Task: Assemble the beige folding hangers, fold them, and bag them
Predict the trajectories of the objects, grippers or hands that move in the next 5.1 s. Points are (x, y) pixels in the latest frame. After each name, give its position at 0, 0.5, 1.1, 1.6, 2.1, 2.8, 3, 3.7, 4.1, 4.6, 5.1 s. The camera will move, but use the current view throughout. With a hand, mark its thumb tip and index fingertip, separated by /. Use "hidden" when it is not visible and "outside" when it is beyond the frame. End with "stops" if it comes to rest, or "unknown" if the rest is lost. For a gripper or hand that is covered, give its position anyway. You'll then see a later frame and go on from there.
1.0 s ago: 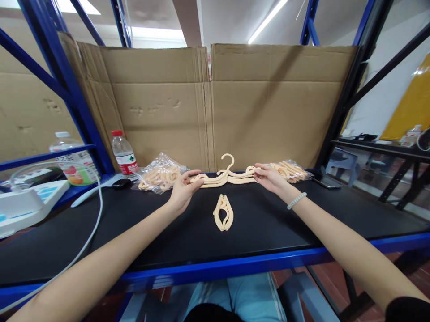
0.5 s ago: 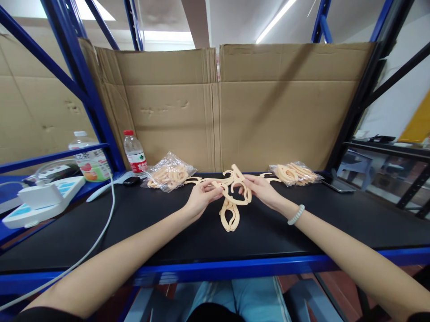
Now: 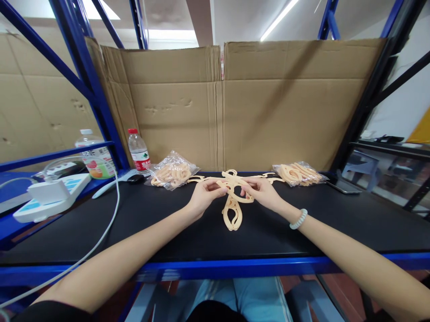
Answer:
beige folding hanger: (232, 216) (232, 216) (232, 216) (232, 216) (232, 207) stops
beige folding hanger: (236, 189) (237, 196) (239, 201) (252, 196) (250, 210) stops
left hand: (229, 191)/(228, 183) (230, 189)/(229, 186) (231, 189)/(230, 190) (233, 192)/(231, 187) (238, 223)/(242, 208) (215, 193)/(216, 185) (215, 193)/(216, 185) (209, 186)/(212, 186) (210, 185)/(212, 181) (212, 182)/(210, 182) (212, 180)/(207, 178)
right hand: (241, 186)/(235, 184) (240, 191)/(235, 194) (237, 197)/(237, 199) (242, 186)/(241, 191) (246, 197)/(247, 198) (267, 182)/(262, 181) (262, 184)/(261, 185) (262, 178)/(257, 179) (260, 179)/(255, 180) (263, 176)/(256, 177) (259, 184)/(255, 180)

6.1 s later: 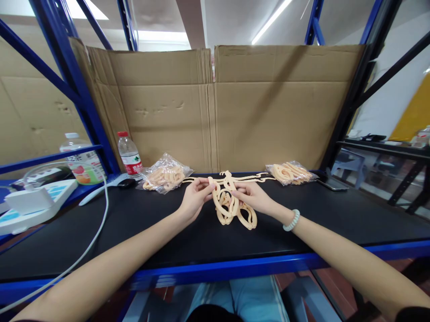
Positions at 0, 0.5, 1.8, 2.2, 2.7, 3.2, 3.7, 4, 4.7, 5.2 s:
beige folding hanger: (224, 213) (224, 213) (221, 202) (220, 199) (219, 202) stops
beige folding hanger: (247, 216) (247, 216) (242, 207) (239, 205) stops
beige folding hanger: (226, 199) (233, 197) (261, 204) (257, 204) stops
beige folding hanger: (227, 179) (227, 179) (227, 179) (227, 179) (227, 179) (227, 179) (231, 176) (234, 171) (227, 176) (226, 173)
left hand: (217, 185)/(213, 184) (222, 189)/(218, 187) (238, 247)/(251, 221) (235, 242)/(248, 219) (231, 214)/(238, 202) (211, 192)/(211, 187) (203, 186)/(197, 182) (203, 183)/(196, 180) (212, 186)/(211, 183) (209, 184)/(207, 181)
right hand: (230, 193)/(224, 191) (233, 191)/(227, 189) (254, 193)/(252, 192) (251, 194)/(250, 192) (256, 187)/(253, 188) (258, 184)/(252, 180) (261, 176)/(258, 178) (265, 170)/(263, 173) (258, 176)/(254, 177) (257, 175)/(249, 174)

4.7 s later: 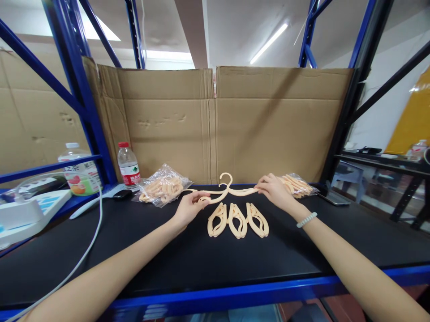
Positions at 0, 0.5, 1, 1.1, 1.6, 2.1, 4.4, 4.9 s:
beige folding hanger: (217, 220) (217, 220) (217, 220) (217, 220) (217, 220) (217, 220) (201, 210) (201, 211)
beige folding hanger: (236, 221) (236, 221) (236, 221) (236, 221) (236, 221) (236, 221) (220, 220) (220, 220)
beige folding hanger: (227, 190) (226, 187) (225, 185) (226, 183) (229, 205) (231, 211) (258, 220) (258, 220)
left hand: (212, 200)/(211, 197) (208, 198)/(206, 194) (205, 192)/(200, 185) (206, 191)/(201, 185) (214, 196)/(210, 191) (223, 204)/(223, 200) (227, 236)/(231, 215) (226, 233)/(229, 211)
right hand: (258, 190)/(255, 190) (257, 188)/(249, 187) (257, 183)/(255, 180) (258, 180)/(257, 180) (255, 179)/(252, 190) (231, 207)/(228, 207) unknown

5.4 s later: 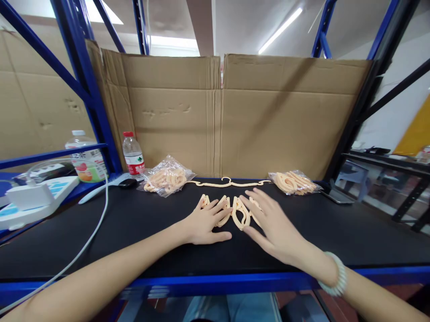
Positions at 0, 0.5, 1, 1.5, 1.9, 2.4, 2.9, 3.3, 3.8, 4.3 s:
beige folding hanger: (248, 210) (240, 206) (240, 206) (240, 206) (240, 206) (240, 206) (240, 206) (240, 206) hidden hidden
beige folding hanger: (260, 211) (259, 207) (258, 202) stops
beige folding hanger: (228, 183) (228, 183) (231, 183) (237, 177) (239, 173) (232, 182) (231, 179) (233, 186) (234, 207) (238, 216)
left hand: (231, 237)/(234, 208) (228, 210)/(229, 195) (207, 186)/(206, 185) (203, 183)/(202, 184) (208, 182)/(201, 178) (220, 196)/(219, 193) (217, 192)/(214, 188) (210, 183)/(206, 178) (229, 202)/(224, 198) (233, 206)/(229, 205)

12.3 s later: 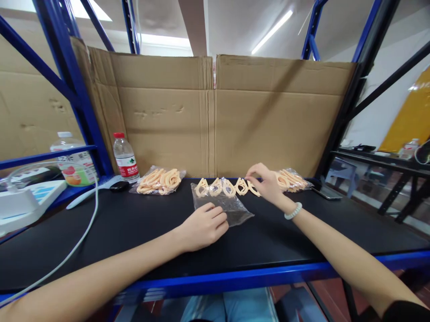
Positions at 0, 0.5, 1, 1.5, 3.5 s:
beige folding hanger: (254, 188) (254, 188) (254, 188) (254, 188) (264, 201)
clear plastic bag: (223, 206) (221, 214) (226, 217) (225, 220) (233, 215)
left hand: (225, 226)/(222, 226) (218, 217)/(218, 207) (221, 211)/(219, 208) (219, 221)/(218, 201) (219, 226)/(227, 227)
right hand: (247, 175)/(248, 179) (233, 209)/(228, 208) (240, 193)/(233, 191) (236, 211)/(228, 196) (277, 201)/(265, 198)

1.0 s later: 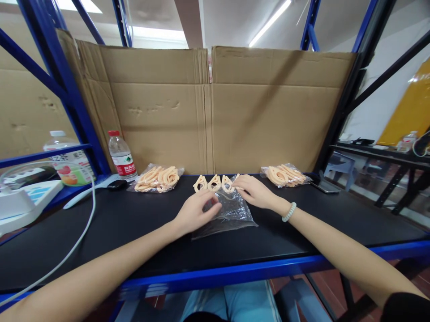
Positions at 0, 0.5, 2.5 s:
beige folding hanger: (253, 183) (253, 183) (262, 197)
left hand: (219, 207)/(217, 204) (218, 218)/(216, 198) (217, 223)/(226, 223)
right hand: (238, 189)/(231, 188) (234, 207)/(227, 192) (276, 196)/(263, 194)

